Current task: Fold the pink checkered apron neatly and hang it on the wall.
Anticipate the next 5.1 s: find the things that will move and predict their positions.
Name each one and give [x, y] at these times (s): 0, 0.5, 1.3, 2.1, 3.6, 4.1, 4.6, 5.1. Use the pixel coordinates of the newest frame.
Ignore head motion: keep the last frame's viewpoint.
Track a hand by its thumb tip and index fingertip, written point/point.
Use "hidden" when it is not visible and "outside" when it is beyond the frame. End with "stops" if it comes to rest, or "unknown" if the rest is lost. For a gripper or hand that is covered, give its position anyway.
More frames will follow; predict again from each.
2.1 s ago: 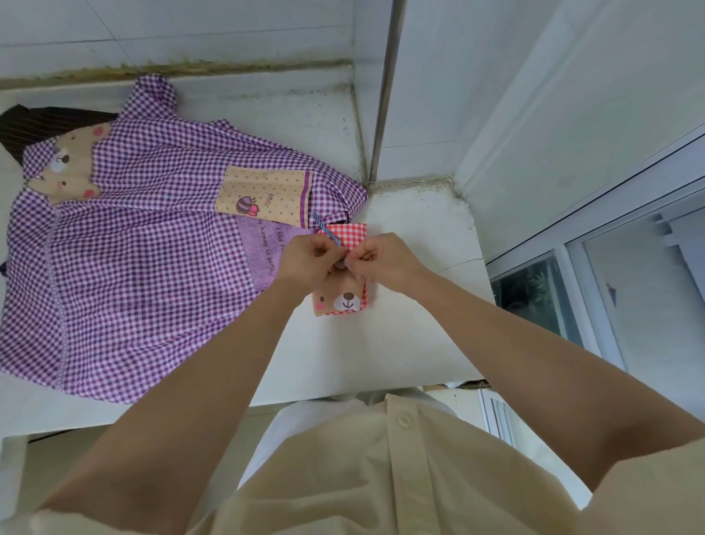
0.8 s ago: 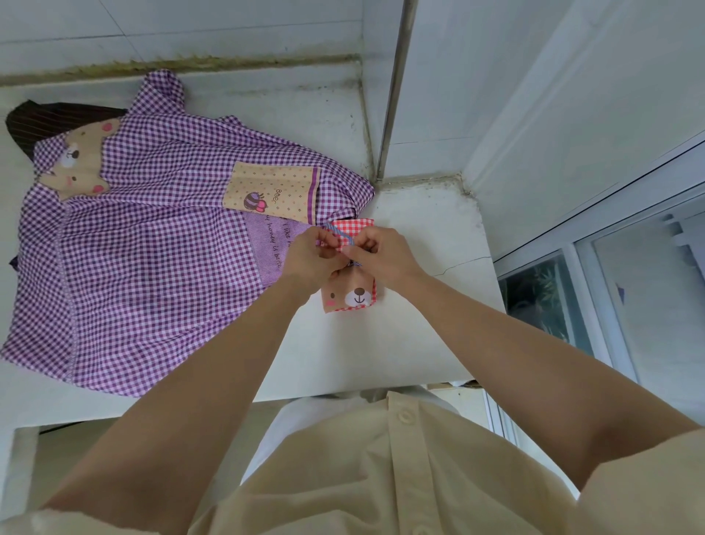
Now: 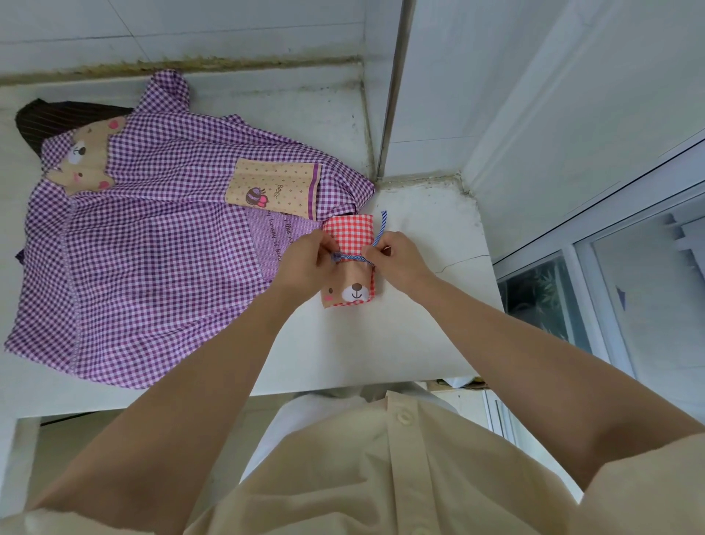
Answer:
pink checkered apron: [348, 260] [349, 262] [394, 264] [537, 344] outside hidden hidden hidden
left hand: [327, 254]/[334, 249] [334, 250]/[329, 256] [389, 283]/[377, 260] [527, 302]/[527, 296] outside/[673, 205] unknown
right hand: [364, 250]/[378, 260] [368, 246]/[384, 257] [393, 261]/[377, 262] [517, 320]/[492, 295] outside unknown

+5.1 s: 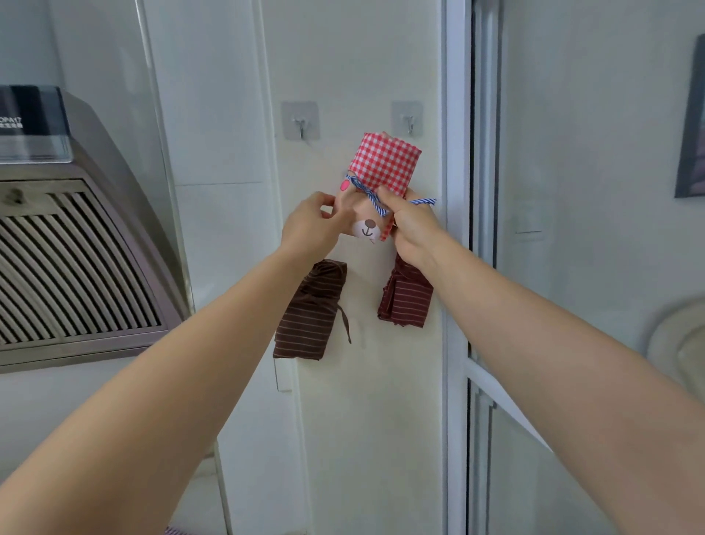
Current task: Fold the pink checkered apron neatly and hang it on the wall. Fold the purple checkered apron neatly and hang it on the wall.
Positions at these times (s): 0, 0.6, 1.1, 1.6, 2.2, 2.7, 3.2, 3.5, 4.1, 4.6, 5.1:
pink checkered apron: [379, 186] [367, 182] [362, 208] [367, 221] [370, 227] hidden hidden hidden hidden hidden hidden
purple checkered apron: [174, 531] [174, 531] [174, 531] [174, 531] [174, 531] [174, 531] [174, 531] outside outside outside outside
left hand: [350, 205]/[337, 197] [353, 176]/[343, 171] [345, 202]/[338, 198] [352, 213]/[340, 206] [356, 278]/[356, 273] outside outside outside outside outside outside
right hand: [376, 189]/[375, 186] [366, 183]/[368, 183] [362, 210]/[369, 204] [367, 223]/[374, 221] [373, 313]/[362, 312] [261, 527]/[255, 534] outside outside outside outside outside

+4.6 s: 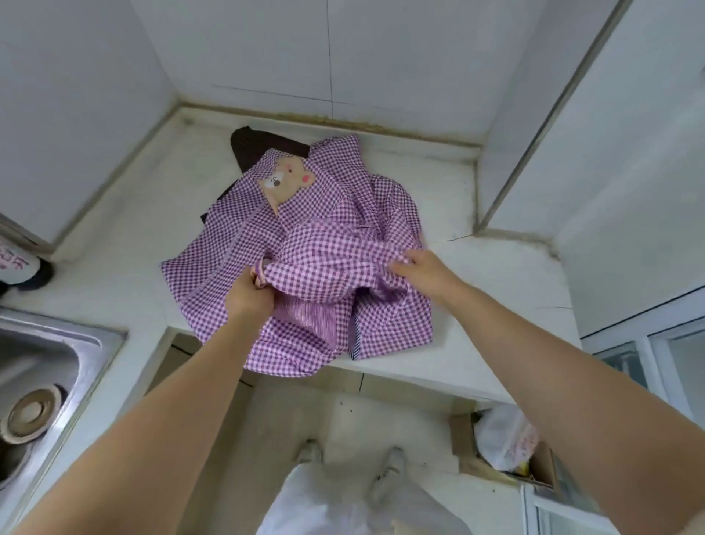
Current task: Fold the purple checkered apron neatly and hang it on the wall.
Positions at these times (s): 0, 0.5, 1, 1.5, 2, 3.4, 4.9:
purple checkered apron: [308, 259] [304, 265] [288, 257] [288, 254] [264, 258] [260, 285] outside
left hand: [271, 284]/[270, 282] [281, 292]/[284, 298] [310, 290]/[318, 229] [273, 241]/[278, 239] [219, 260]/[222, 279] [287, 260]/[291, 275] outside
right hand: [387, 261]/[388, 259] [369, 334]/[375, 320] [377, 256]/[373, 255] [341, 320]/[357, 289] [275, 264]/[280, 258] [304, 303]/[354, 279] outside

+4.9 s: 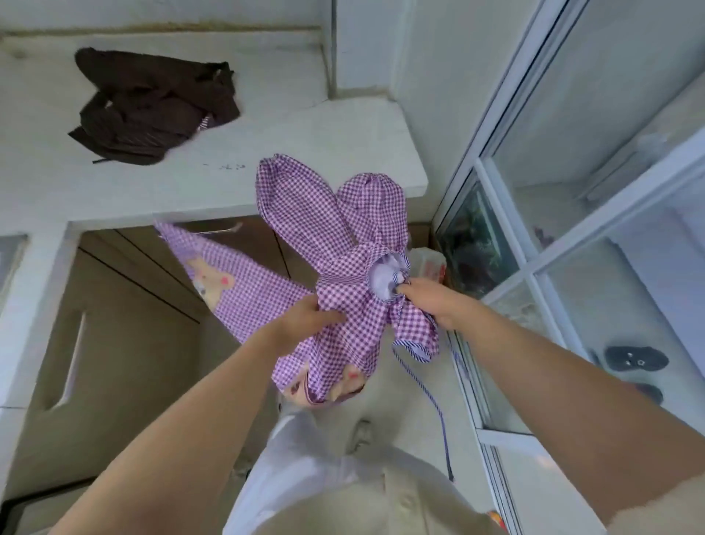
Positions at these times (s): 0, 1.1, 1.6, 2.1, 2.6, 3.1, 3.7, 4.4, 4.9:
purple checkered apron: [336, 281] [342, 315] [310, 293] [313, 273] [311, 296] [318, 269] [324, 305] [334, 332] [346, 354]
left hand: [353, 315]/[346, 303] [349, 262]/[340, 231] [296, 223]/[302, 228] [309, 235]/[314, 239] [262, 225]/[254, 226] [243, 204]/[230, 198] [267, 248]/[273, 251] [263, 256]/[281, 257] [272, 262]/[279, 282]
right hand: [393, 289]/[388, 296] [361, 234]/[355, 243] [398, 233]/[387, 229] [349, 191]/[327, 211] [387, 231]/[384, 240] [396, 196]/[392, 203] [377, 262]/[371, 272] [385, 268]/[368, 272] [366, 265]/[362, 283]

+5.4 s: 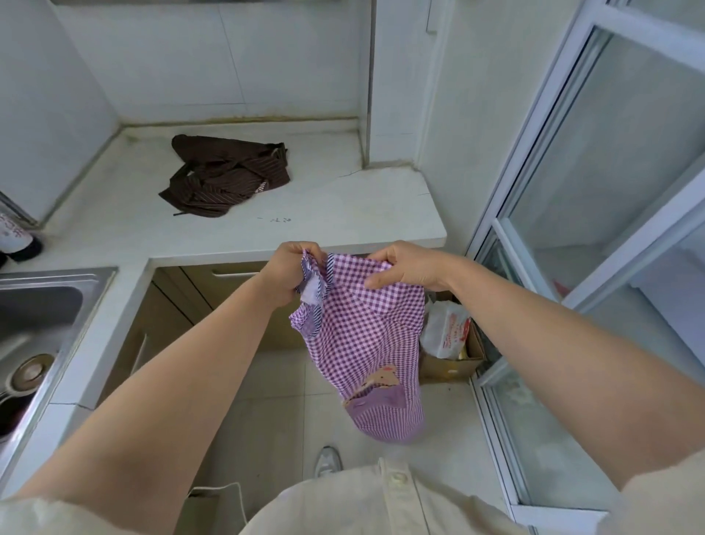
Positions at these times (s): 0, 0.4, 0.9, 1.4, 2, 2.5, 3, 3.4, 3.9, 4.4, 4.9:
purple checkered apron: [369, 336] [361, 345] [363, 331] [371, 325] [401, 333] [394, 340] [343, 322] [280, 302] [245, 291] [236, 296] [258, 272]
left hand: [313, 273]/[322, 271] [315, 284]/[321, 284] [349, 279]/[348, 275] [357, 272]/[353, 275] [331, 293]/[315, 311] [375, 306]/[342, 261] [315, 250]/[331, 248] [255, 232]/[274, 242] [225, 230]/[240, 239] [222, 230]/[241, 241] [203, 187]/[217, 182]
right hand: [364, 286]/[353, 278] [362, 301]/[349, 318] [349, 275]/[345, 247] [378, 263]/[372, 274] [409, 269]/[402, 282] [380, 278]/[374, 287] [377, 296]/[381, 301] [294, 307]/[288, 300] [269, 274]/[267, 272] [257, 284]/[260, 288] [305, 238]/[313, 228]

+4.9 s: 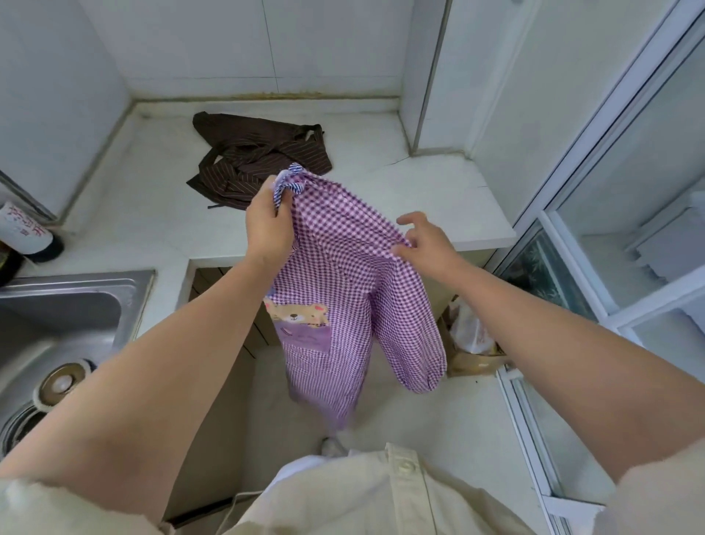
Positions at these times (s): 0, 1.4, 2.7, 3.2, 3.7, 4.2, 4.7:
purple checkered apron: [342, 287] [425, 376] [388, 350] [338, 303] [312, 273] [322, 209] [322, 184]
left hand: [285, 189]/[298, 183] [407, 305]/[407, 316] [370, 296]/[359, 241] [347, 231]/[339, 248] [256, 202]/[260, 216] [239, 139]/[241, 150] [234, 122]/[233, 122]
right hand: [390, 247]/[395, 234] [450, 331]/[438, 310] [383, 295]/[382, 297] [365, 296]/[372, 293] [382, 233]/[377, 241] [354, 141]/[360, 151] [330, 123]/[335, 135]

